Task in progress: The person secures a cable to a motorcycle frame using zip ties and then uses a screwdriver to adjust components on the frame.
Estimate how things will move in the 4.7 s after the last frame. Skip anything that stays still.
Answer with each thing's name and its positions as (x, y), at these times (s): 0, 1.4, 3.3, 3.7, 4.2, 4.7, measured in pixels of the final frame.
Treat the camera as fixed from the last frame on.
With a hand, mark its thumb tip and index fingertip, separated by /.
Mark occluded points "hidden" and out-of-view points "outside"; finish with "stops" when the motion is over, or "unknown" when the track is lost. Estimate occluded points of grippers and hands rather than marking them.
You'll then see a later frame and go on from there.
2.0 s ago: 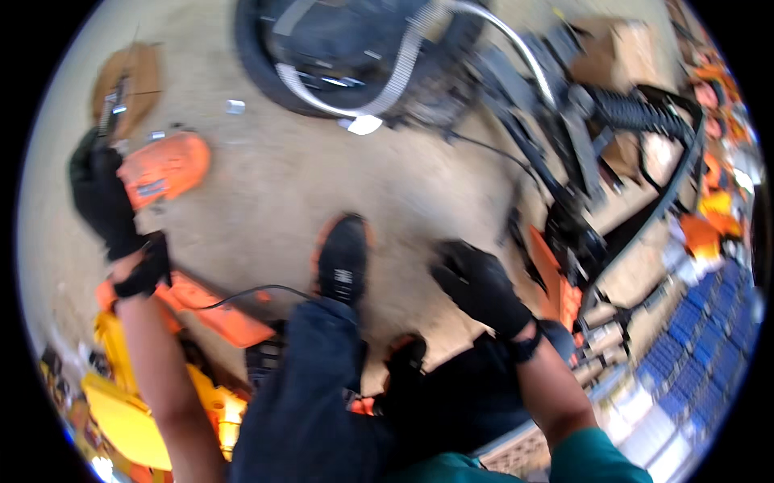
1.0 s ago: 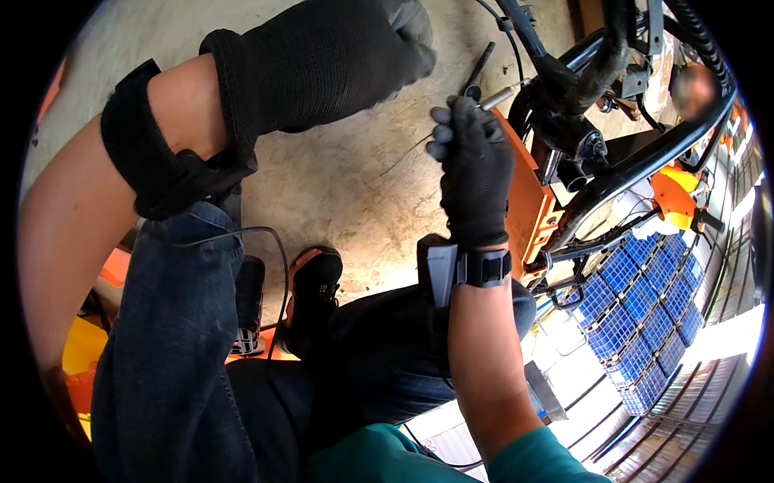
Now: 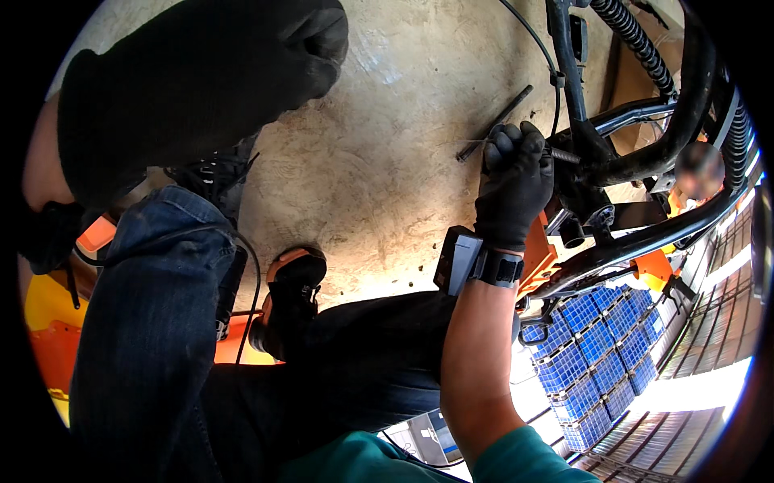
left hand: (307, 73)/(309, 60) (292, 80)/(304, 59) (289, 89)/(311, 57) (292, 86)/(316, 52) (302, 81)/(329, 44) (317, 79)/(348, 40)
right hand: (540, 136)/(524, 124) (544, 127)/(534, 123) (572, 139)/(546, 114) (572, 132)/(548, 119) (555, 139)/(539, 139) (539, 139)/(519, 129)

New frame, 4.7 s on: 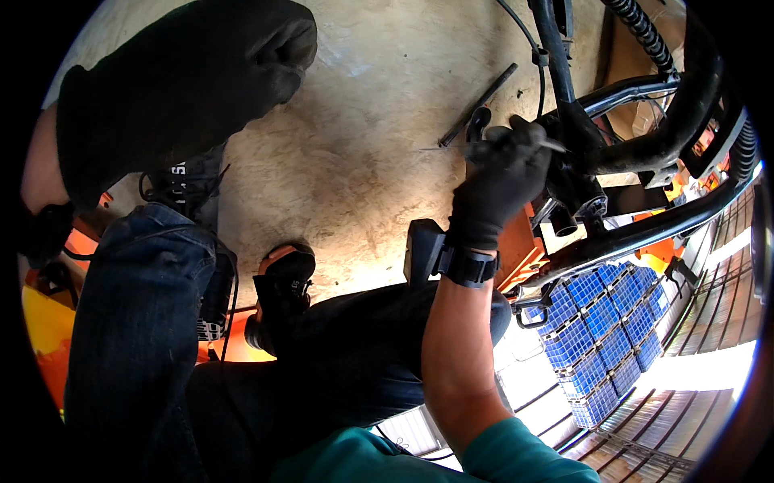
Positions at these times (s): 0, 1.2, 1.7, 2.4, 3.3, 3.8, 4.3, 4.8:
small metal coil spring with thin wire: (550, 144) (502, 162) (523, 151) (545, 150) (527, 161) (513, 130) (511, 132) (503, 129)
right hand: (522, 124)/(501, 113) (495, 159)/(479, 150) (524, 163)/(506, 132) (553, 157)/(532, 124) (569, 157)/(561, 150) (571, 160)/(569, 165) (574, 164)/(571, 168) (561, 150)/(561, 151)

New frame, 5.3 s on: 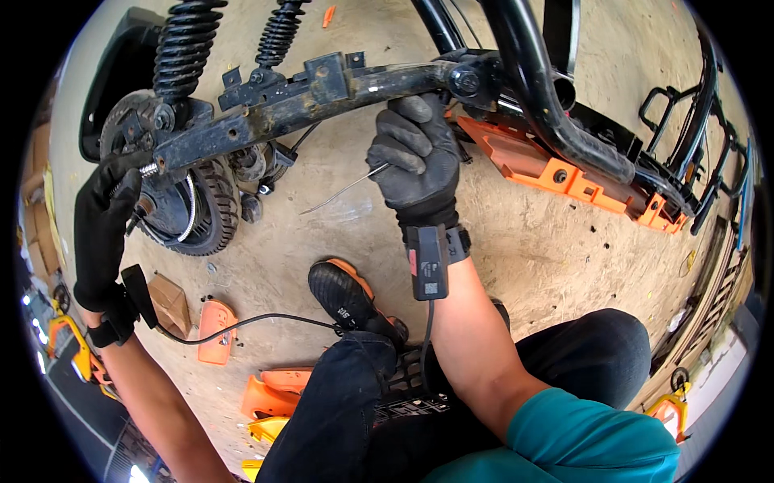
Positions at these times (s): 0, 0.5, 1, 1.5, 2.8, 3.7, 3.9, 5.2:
small metal coil spring with thin wire: (380, 168) (371, 178) (438, 118) (437, 112) (408, 107) (399, 95) (394, 102) (413, 104)
silver corrugated sheathed cable: (192, 208) (193, 207) (195, 206) (196, 199) (198, 185) (204, 188) stops
left hand: (132, 176)/(144, 165) (133, 177)/(143, 160) (128, 178)/(136, 160) (122, 183)/(129, 161) (120, 179)/(120, 191) (130, 176)/(135, 182) (127, 181)/(134, 186) (139, 169)/(142, 174)
right hand: (437, 96)/(427, 105) (427, 107)/(421, 106) (415, 106)/(403, 97) (423, 106)/(416, 112) (394, 93)/(376, 90) (386, 82)/(369, 81) (384, 86)/(371, 79) (392, 84)/(376, 85)

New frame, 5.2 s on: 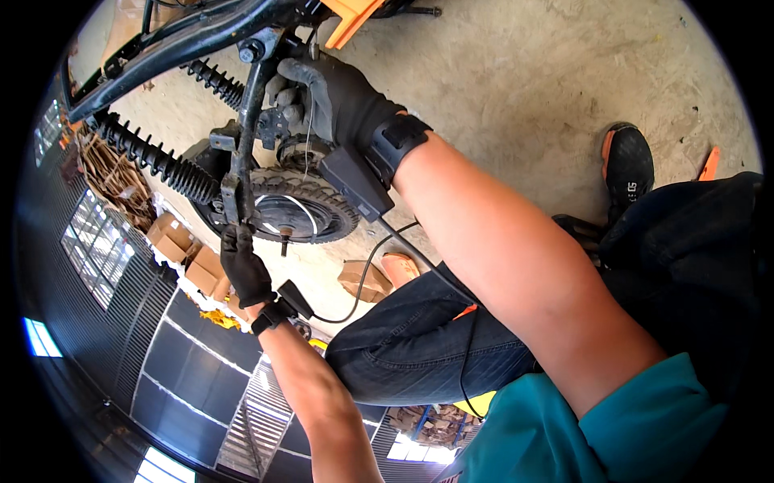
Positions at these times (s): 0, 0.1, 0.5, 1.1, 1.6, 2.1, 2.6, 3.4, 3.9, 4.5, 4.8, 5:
right hand: (282, 67)/(275, 81) (285, 63)/(278, 75) (295, 57)/(285, 56) (287, 69)/(283, 65) (287, 73)/(280, 71) (293, 66)/(284, 67) (283, 69)/(278, 75) (283, 75)/(275, 88) (289, 66)/(272, 71) (299, 52)/(286, 54) (295, 64)/(280, 67) (293, 65)/(277, 68)

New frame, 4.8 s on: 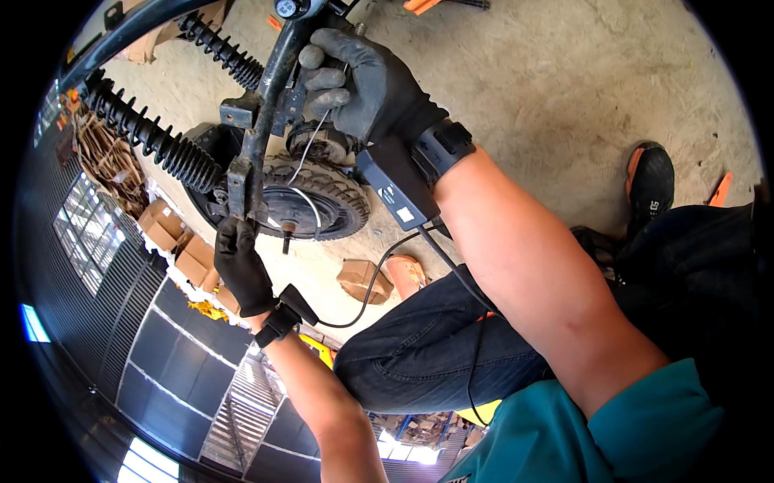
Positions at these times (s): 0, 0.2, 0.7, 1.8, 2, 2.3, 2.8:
left hand: (243, 225)/(245, 219) (243, 223)/(246, 220) (245, 222)/(249, 218) (243, 224)/(249, 223) (241, 230)/(248, 230) (235, 241)/(244, 237) (243, 222)/(248, 219)

